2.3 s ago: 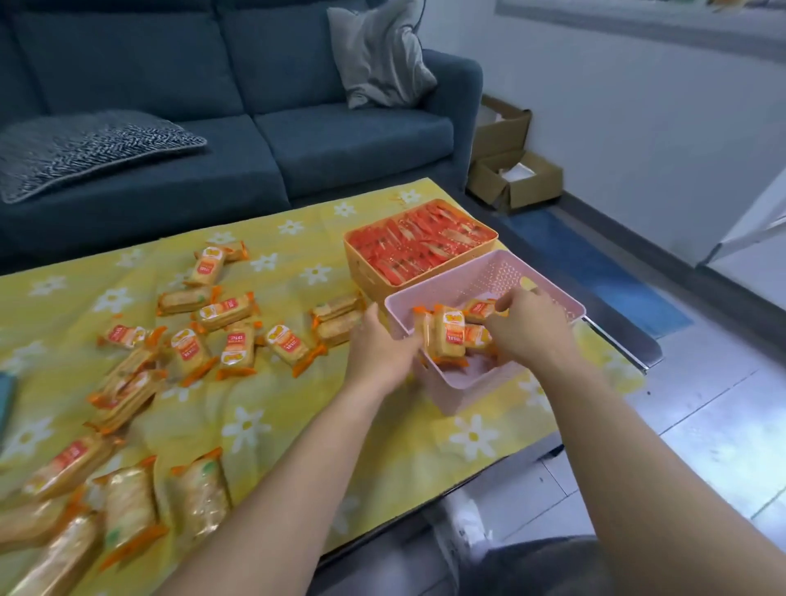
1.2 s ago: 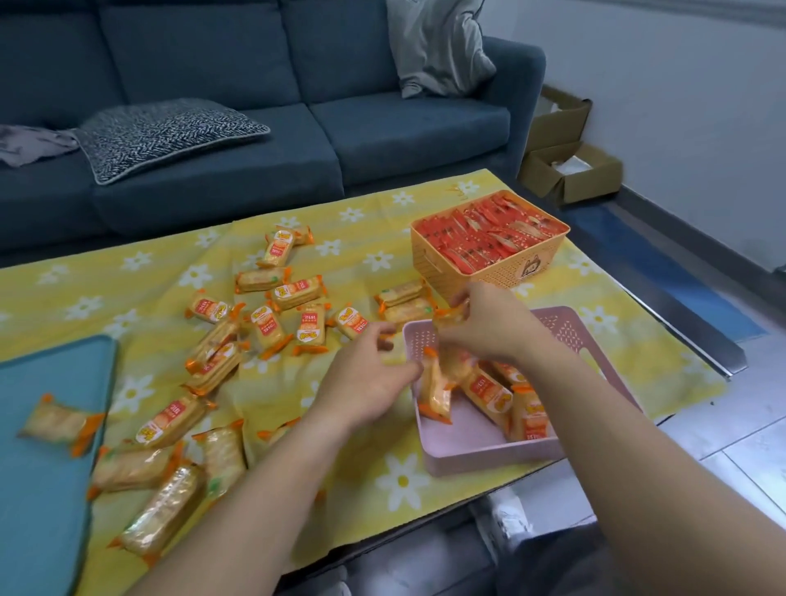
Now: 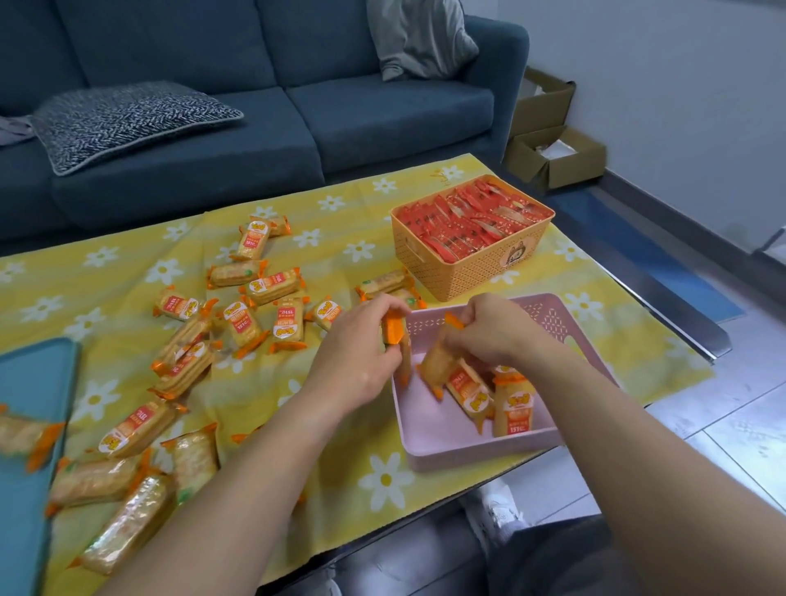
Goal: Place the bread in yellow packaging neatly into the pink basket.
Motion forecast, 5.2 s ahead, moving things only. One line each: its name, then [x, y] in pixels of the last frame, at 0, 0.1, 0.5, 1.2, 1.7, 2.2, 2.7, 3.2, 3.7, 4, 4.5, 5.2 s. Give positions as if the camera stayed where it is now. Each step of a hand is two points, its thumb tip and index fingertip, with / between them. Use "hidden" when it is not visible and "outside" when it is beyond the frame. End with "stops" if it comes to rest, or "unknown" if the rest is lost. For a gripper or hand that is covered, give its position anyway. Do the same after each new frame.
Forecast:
yellow wrapped bread: [440, 359] [433, 347] [422, 363] [424, 351] hidden hidden hidden hidden hidden hidden hidden hidden
yellow wrapped bread: [470, 391] [470, 391] [470, 391] [447, 347] [439, 356] [436, 352] hidden hidden hidden hidden hidden hidden
yellow wrapped bread: [513, 403] [513, 403] [513, 403] [513, 403] [513, 403] [470, 353] [459, 356] [458, 347] [466, 353] hidden hidden hidden
yellow wrapped bread: hidden hidden hidden hidden [498, 365] [498, 365] [498, 365] [479, 384] [497, 341] [494, 346] [490, 356] [471, 349]
yellow wrapped bread: hidden hidden hidden hidden [535, 394] [535, 394] [535, 394] [535, 394] [535, 394] [535, 394] [528, 414] [492, 342]
left hand: [395, 349]/[409, 313] [400, 352]/[414, 320] [419, 349]/[426, 320] [424, 353]/[418, 304] [431, 351]/[440, 329] [435, 350]/[440, 329] [469, 349]/[447, 299] [455, 348]/[457, 306] [445, 348]/[443, 322] [480, 356]/[463, 307] [470, 349]/[471, 320] [469, 339]/[469, 316]
right hand: [449, 337]/[470, 339] [440, 325]/[462, 329] [454, 327]/[453, 340] [456, 349]/[441, 315] [489, 325]/[481, 323] [486, 341]/[469, 323] [475, 319]/[451, 313] [477, 393]/[480, 360] [516, 324]/[491, 315] [488, 342]/[473, 330] [510, 367]/[522, 346] [497, 346]/[506, 336]

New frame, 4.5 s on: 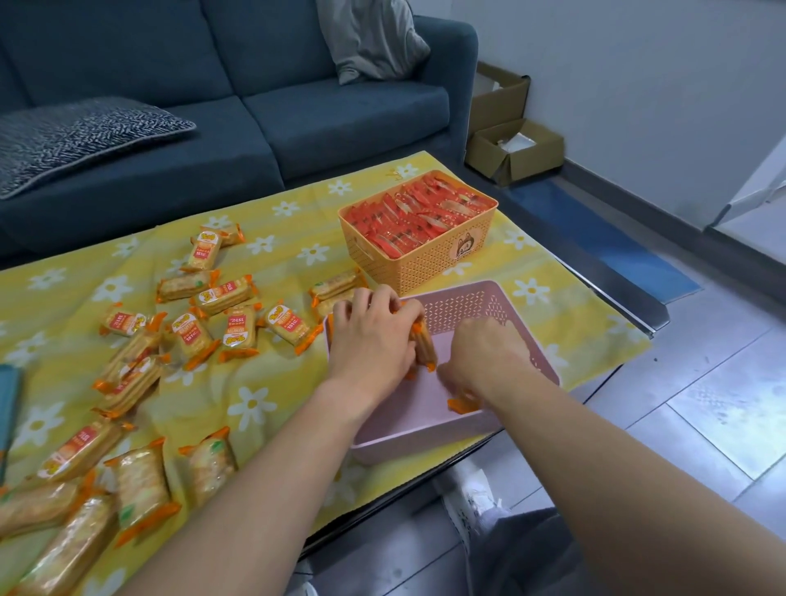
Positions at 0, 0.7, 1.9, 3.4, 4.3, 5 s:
yellow wrapped bread: [464, 399] [428, 332] [444, 329] [444, 329] [444, 329] hidden
yellow wrapped bread: outside outside outside outside [34, 376] [425, 335]
bunch of yellow wrapped breads: [142, 489] [142, 489] [197, 473] [130, 395] [142, 349] [479, 322]
left hand: [413, 341]/[413, 313] [411, 332]/[410, 308] [163, 490]/[150, 483] [19, 443]/outside [77, 395]/[42, 363] [471, 354]/[432, 295]
right hand: [455, 355]/[469, 335] [440, 336]/[447, 325] [188, 496]/[215, 458] [159, 412]/[75, 369] [79, 368]/[107, 356] [435, 323]/[458, 294]

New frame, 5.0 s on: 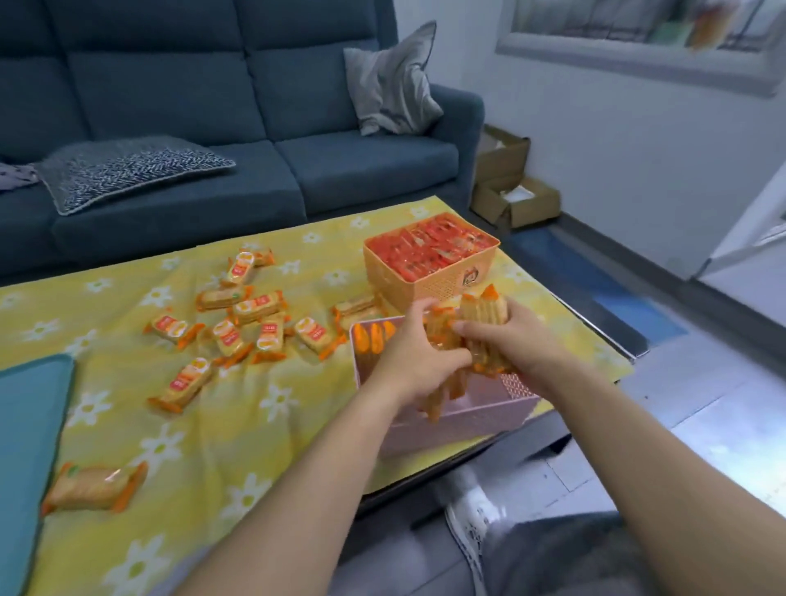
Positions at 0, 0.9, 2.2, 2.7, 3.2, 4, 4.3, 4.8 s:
bunch of yellow wrapped breads: [484, 329] [485, 381] [485, 381] hidden hidden hidden hidden hidden
left hand: [478, 352]/[446, 307] [439, 342]/[454, 314] [443, 352]/[446, 324] [438, 341]/[446, 316] [471, 348]/[463, 306] [463, 338]/[457, 316] [465, 341]/[461, 316] [471, 340]/[460, 317]
right hand: [449, 328]/[467, 309] [497, 346]/[494, 336] [489, 325]/[472, 315] [487, 349]/[473, 340] [489, 340]/[463, 329] [508, 318]/[484, 317] [505, 321]/[486, 327] [496, 324]/[487, 327]

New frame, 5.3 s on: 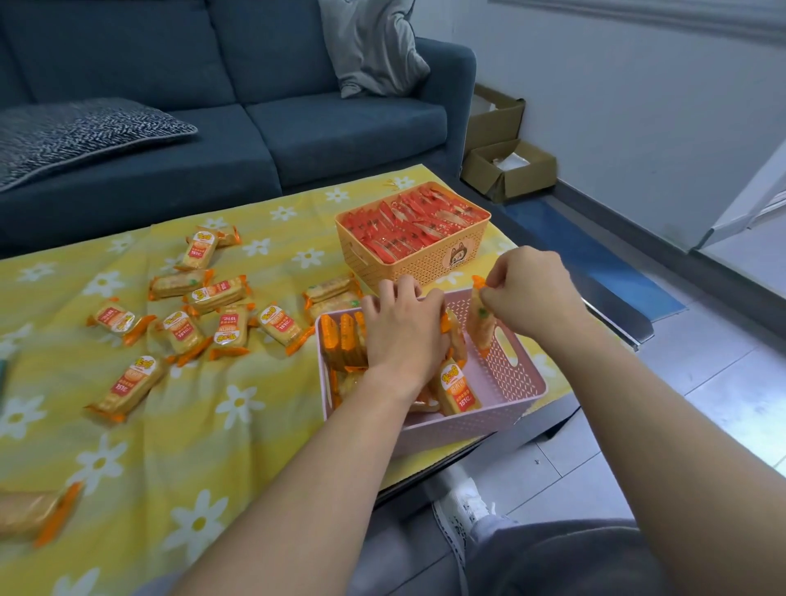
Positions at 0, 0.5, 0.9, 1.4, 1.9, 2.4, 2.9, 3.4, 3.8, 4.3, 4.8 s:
left hand: [448, 323]/[437, 302] [402, 315]/[406, 311] [353, 381]/[365, 367] [335, 341]/[358, 315] [387, 404]/[413, 382] [391, 392]/[407, 378] [352, 376]/[340, 371] [357, 384]/[365, 353] [352, 379]/[363, 353] [389, 389]/[389, 356] [383, 383]/[387, 362]
right hand: [493, 286]/[492, 291] [459, 290]/[452, 300] [411, 407]/[403, 375] [392, 363]/[370, 343] [429, 359]/[443, 332] [461, 342]/[461, 342] [359, 374]/[393, 388] [407, 391]/[396, 384] [411, 412]/[414, 399] [398, 381]/[395, 380] [460, 392]/[464, 369]

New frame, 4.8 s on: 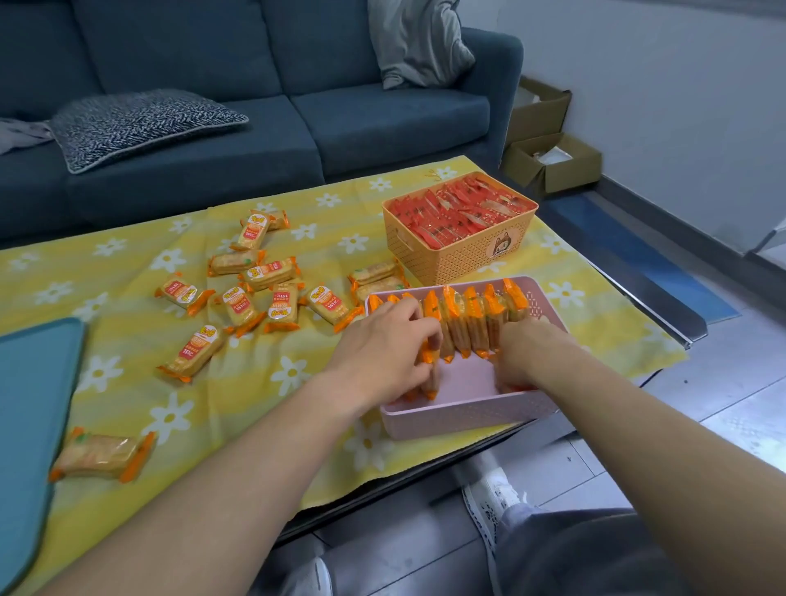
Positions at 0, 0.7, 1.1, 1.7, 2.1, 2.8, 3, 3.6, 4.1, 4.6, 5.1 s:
yellow wrapped bread: [102, 455] [102, 455] [102, 455] [118, 459] [138, 351] [197, 304] [238, 301] [263, 310] [233, 318] [193, 322] [448, 278]
yellow wrapped bread: [193, 353] [193, 353] [193, 353] [193, 353] [191, 347] [235, 325] [250, 325] [295, 325] [274, 322] [242, 321] [472, 285]
bunch of yellow wrapped breads: [377, 279] [377, 279] [377, 279] [377, 279] [377, 279] [377, 279] [377, 279] [361, 298] [313, 305] [268, 310] [511, 249]
left hand: [432, 361]/[436, 341] [441, 349]/[447, 329] [428, 322]/[428, 318] [109, 474]/[149, 418] [175, 353]/[155, 350] [229, 304]/[212, 313] [264, 321]/[234, 296] [293, 327]/[267, 303] [261, 294]/[267, 302] [227, 285]/[236, 291] [485, 256]/[473, 247]
right hand: [503, 376]/[507, 355] [457, 362]/[463, 346] [471, 349]/[489, 343] [247, 391]/[228, 378] [265, 310]/[292, 288] [263, 313]/[288, 298] [296, 292]/[312, 283] [366, 315]/[378, 292] [266, 292]/[303, 299] [223, 282]/[252, 285] [476, 235]/[495, 225]

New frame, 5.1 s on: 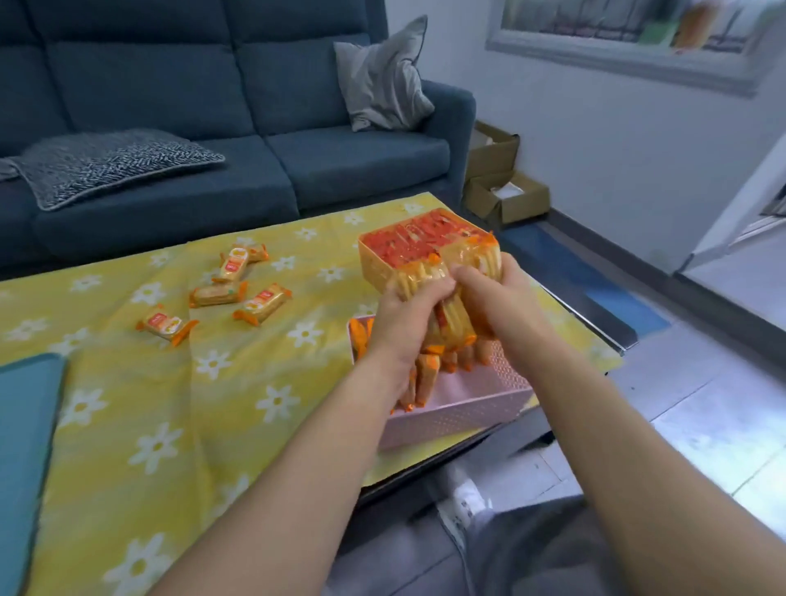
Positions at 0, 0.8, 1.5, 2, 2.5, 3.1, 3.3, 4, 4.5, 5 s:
bunch of yellow wrapped breads: [474, 276] [481, 369] hidden hidden hidden hidden hidden hidden hidden hidden
left hand: [454, 283]/[444, 275] [432, 343]/[425, 335] [399, 360]/[408, 354] [393, 362]/[406, 363] [370, 363]/[383, 381] [416, 369]/[407, 346] [404, 386]/[405, 367] [388, 375]/[407, 374] [377, 393]/[397, 377] [421, 386]/[421, 382]
right hand: [446, 266]/[461, 257] [491, 315]/[474, 316] [459, 354]/[459, 344] [470, 360]/[463, 347] [458, 355]/[443, 360] [411, 383]/[399, 366] [434, 375]/[434, 362] [465, 352]/[461, 344] [425, 401]/[446, 384] [474, 370]/[450, 375]

